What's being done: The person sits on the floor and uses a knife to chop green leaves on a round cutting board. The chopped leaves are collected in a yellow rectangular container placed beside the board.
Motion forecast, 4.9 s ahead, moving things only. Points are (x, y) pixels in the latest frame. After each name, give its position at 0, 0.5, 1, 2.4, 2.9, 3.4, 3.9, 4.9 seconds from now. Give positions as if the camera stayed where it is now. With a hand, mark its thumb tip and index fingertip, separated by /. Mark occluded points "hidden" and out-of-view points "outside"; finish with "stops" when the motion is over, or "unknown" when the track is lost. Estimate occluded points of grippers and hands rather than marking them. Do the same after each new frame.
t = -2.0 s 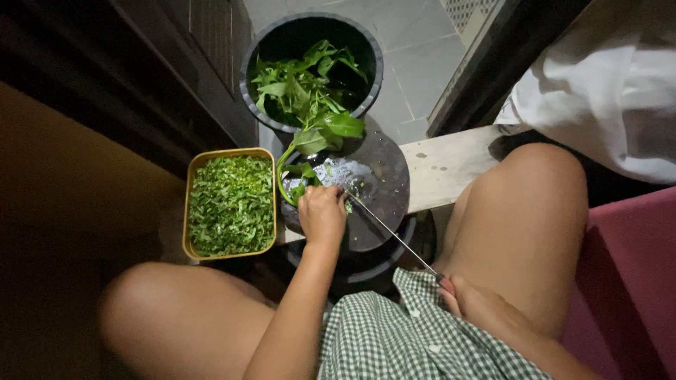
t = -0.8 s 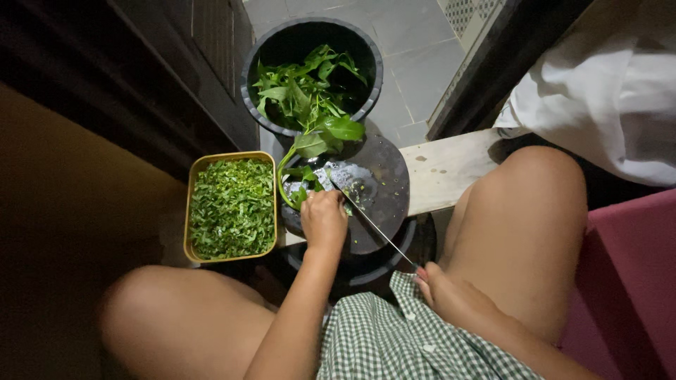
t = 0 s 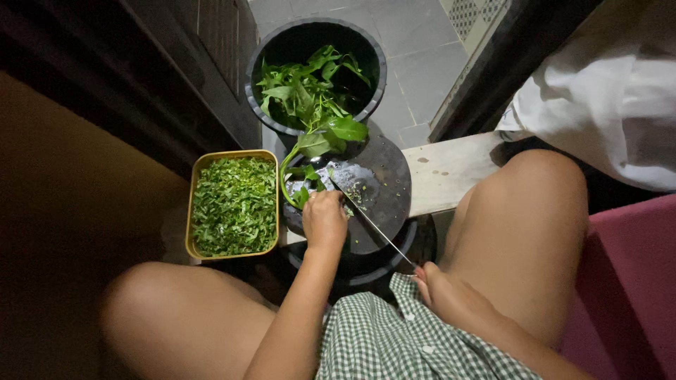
kitchen knife with a red and black handle: (382, 233) (397, 245) (394, 242) (376, 228) (402, 243) (405, 242) (394, 235) (406, 246)
right hand: (418, 285)/(431, 286) (436, 292)/(444, 290) (429, 287)/(437, 286) (409, 277)/(420, 273) (442, 292)/(449, 289) (444, 292)/(454, 290) (434, 284)/(442, 278) (450, 302)/(460, 301)

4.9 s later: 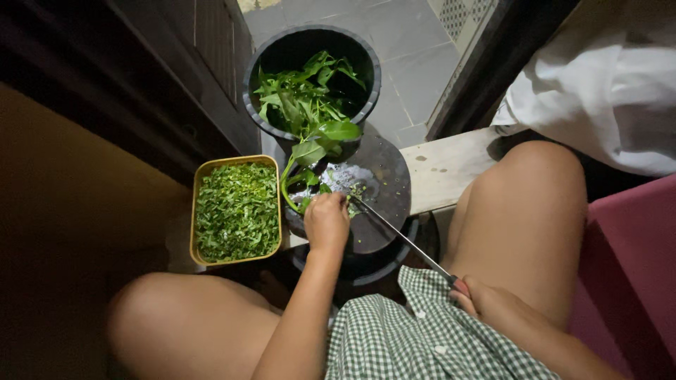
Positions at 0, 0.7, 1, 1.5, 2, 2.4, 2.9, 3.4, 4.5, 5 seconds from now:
kitchen knife with a red and black handle: (410, 244) (408, 242) (406, 243) (392, 232) (386, 236) (402, 238) (406, 239) (389, 234) (406, 245) (387, 234)
left hand: (345, 202)/(343, 198) (344, 202)/(340, 200) (344, 202)/(342, 199) (336, 205)/(341, 200) (342, 201)/(341, 199) (341, 203)/(328, 202) (349, 206)/(343, 203) stops
right hand: (457, 297)/(468, 296) (448, 286)/(454, 291) (452, 293)/(461, 291) (429, 277)/(437, 276) (432, 275)/(430, 284) (438, 283)/(443, 292) (452, 291)/(462, 289) (433, 282)/(444, 278) (447, 292)/(458, 288) (428, 284)/(439, 281)

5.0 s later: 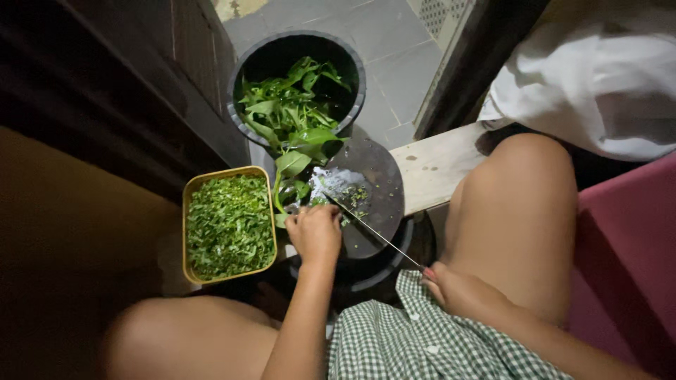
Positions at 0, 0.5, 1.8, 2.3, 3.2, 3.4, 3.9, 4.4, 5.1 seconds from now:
kitchen knife with a red and black handle: (382, 239) (402, 249) (392, 239) (406, 249) (400, 248) (395, 246) (409, 249) (398, 245) (407, 249)
right hand: (427, 286)/(438, 282) (454, 297)/(463, 299) (438, 285)/(442, 279) (455, 294)/(453, 287) (447, 291)/(458, 286) (442, 290)/(452, 287) (458, 295)/(467, 295) (445, 287)/(454, 287) (455, 294)/(461, 297)

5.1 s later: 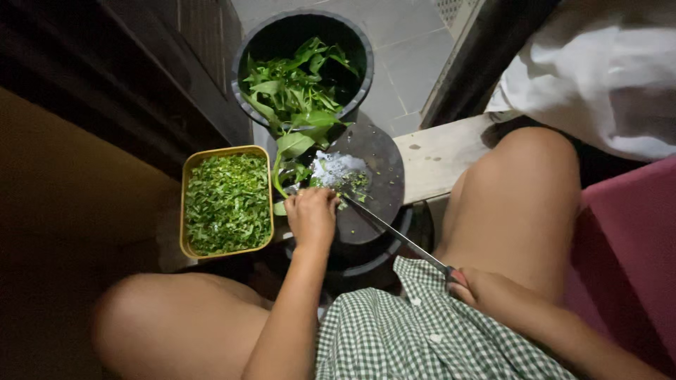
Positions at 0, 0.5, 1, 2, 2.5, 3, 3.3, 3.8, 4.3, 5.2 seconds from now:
kitchen knife with a red and black handle: (405, 240) (394, 238) (403, 239) (405, 232) (393, 236) (402, 239) (398, 238) (384, 235) (395, 233) (374, 233)
bunch of leafy green stems: (294, 157) (293, 161) (293, 160) (294, 160) (293, 160) (291, 161) (292, 160) (291, 161) (288, 159) (270, 148)
left hand: (337, 200)/(332, 195) (337, 204)/(333, 200) (334, 202)/(330, 199) (341, 202)/(336, 197) (339, 203)/(338, 198) (337, 199)/(331, 197) (331, 202)/(332, 197) (334, 202)/(334, 198) (333, 203)/(334, 198) (272, 168)/(273, 161)
right hand: (450, 287)/(457, 290) (436, 284)/(449, 283) (449, 289)/(460, 289) (449, 286)/(459, 290) (458, 272)/(444, 286) (446, 290)/(456, 287) (445, 287)/(448, 281) (430, 279)/(442, 278) (440, 283)/(443, 283) (407, 272)/(421, 283)

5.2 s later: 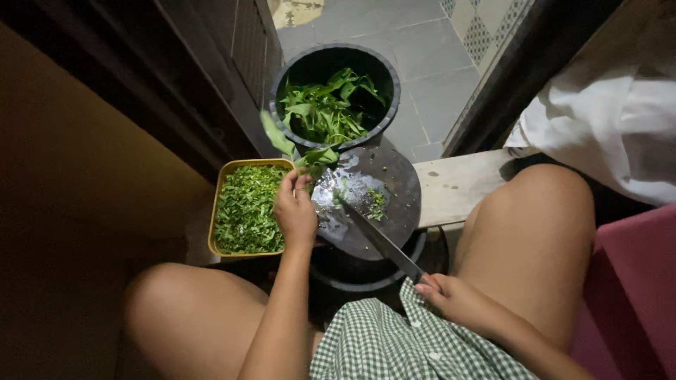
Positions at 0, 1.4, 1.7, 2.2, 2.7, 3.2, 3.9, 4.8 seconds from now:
kitchen knife with a red and black handle: (388, 248) (410, 225) (410, 224) (382, 237) (404, 221) (411, 229) (394, 233) (401, 236)
bunch of leafy green stems: (301, 160) (307, 141) (265, 127) (273, 152) (218, 123) (291, 175) (297, 175) (301, 171)
left hand: (301, 179)/(302, 172) (293, 140)/(293, 141) (233, 118)/(232, 120) (272, 154)/(269, 121) (247, 155)/(247, 130) (345, 209)/(349, 198) (346, 205)/(346, 201) (344, 207)/(345, 202)
right hand: (417, 289)/(429, 301) (437, 269)/(437, 286) (433, 270)/(430, 284) (412, 262)/(413, 287) (437, 257)/(428, 272) (444, 267)/(442, 272) (432, 280)/(441, 276) (438, 282)/(449, 281)

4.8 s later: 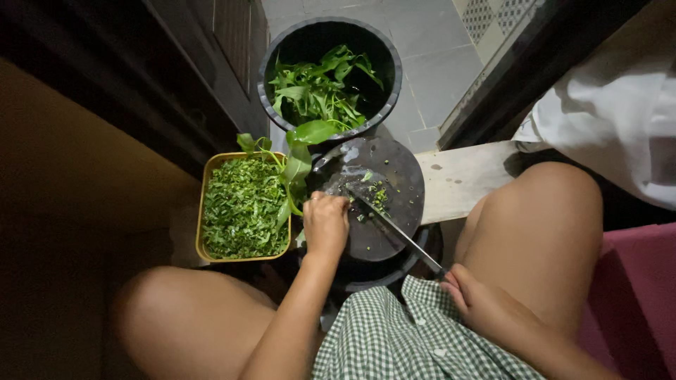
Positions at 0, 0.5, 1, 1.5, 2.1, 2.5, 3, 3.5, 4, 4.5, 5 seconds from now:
kitchen knife with a red and black handle: (405, 237) (390, 239) (409, 247) (391, 243) (409, 253) (386, 239) (401, 250) (398, 245) (395, 249) (416, 256) (398, 235)
right hand: (445, 287)/(456, 286) (441, 274)/(430, 292) (452, 299)/(458, 301) (437, 296)/(447, 291) (456, 307)/(460, 298) (431, 288)/(440, 284) (448, 308)/(457, 296) (443, 302)/(447, 300) (438, 304)/(446, 292) (457, 306)/(461, 312) (436, 278)/(438, 283)

